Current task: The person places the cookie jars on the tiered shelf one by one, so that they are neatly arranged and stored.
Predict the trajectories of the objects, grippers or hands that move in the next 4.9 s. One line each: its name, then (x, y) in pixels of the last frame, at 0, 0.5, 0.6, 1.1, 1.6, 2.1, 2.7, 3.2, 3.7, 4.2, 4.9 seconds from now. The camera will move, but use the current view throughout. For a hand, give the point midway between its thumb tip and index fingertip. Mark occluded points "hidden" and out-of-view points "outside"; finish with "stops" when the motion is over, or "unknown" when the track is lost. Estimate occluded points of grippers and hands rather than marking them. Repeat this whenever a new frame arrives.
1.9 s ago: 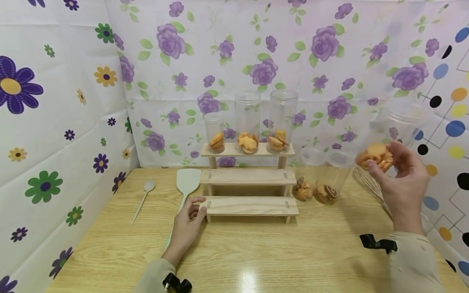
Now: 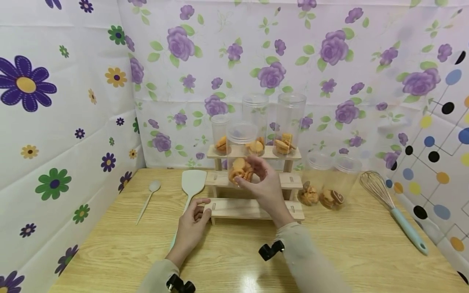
clear jar of pretzel-shaped cookies: (241, 155) (221, 156) stops
right hand: (238, 167) (219, 165) (218, 166) (217, 164) (219, 165) (234, 167) (274, 167) (324, 160) (358, 161) (350, 167) (333, 184)

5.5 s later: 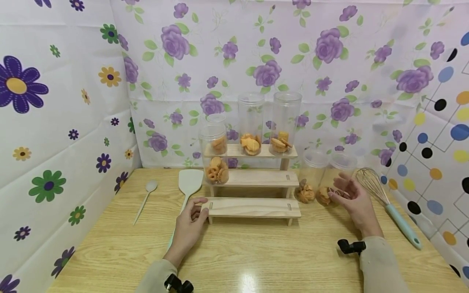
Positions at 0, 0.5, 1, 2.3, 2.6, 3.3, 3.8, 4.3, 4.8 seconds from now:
clear jar with chocolate heart cookie: (336, 180) (343, 171) (352, 161) (306, 152) (279, 153) (251, 155) stops
right hand: (329, 182) (337, 176) (343, 168) (300, 161) (274, 161) (248, 162) (245, 161) (245, 164) (259, 160)

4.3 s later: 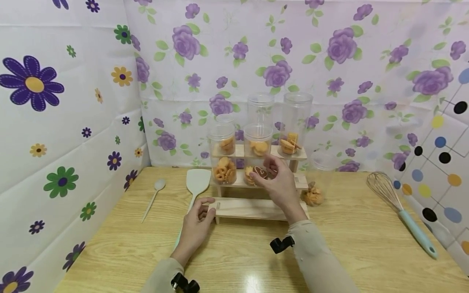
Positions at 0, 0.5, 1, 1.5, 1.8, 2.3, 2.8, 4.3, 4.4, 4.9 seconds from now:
right hand: (253, 164) (268, 161) (303, 155) (342, 153) (339, 155) (332, 164) (323, 174) (313, 183) (312, 184) (316, 181)

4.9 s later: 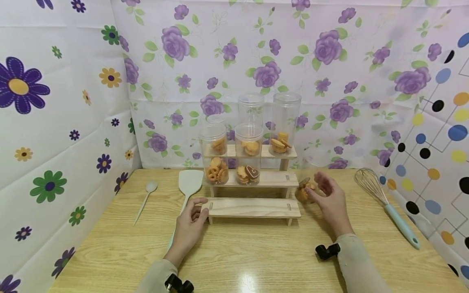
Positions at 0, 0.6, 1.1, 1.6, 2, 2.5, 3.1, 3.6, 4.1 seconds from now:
clear jar of small golden cookies: (311, 176) (325, 162) (328, 152) (318, 152) (305, 151) (290, 152) (288, 154) stops
right hand: (306, 179) (317, 167) (321, 160) (311, 159) (299, 160) (286, 159) (284, 162) (283, 161) (288, 161)

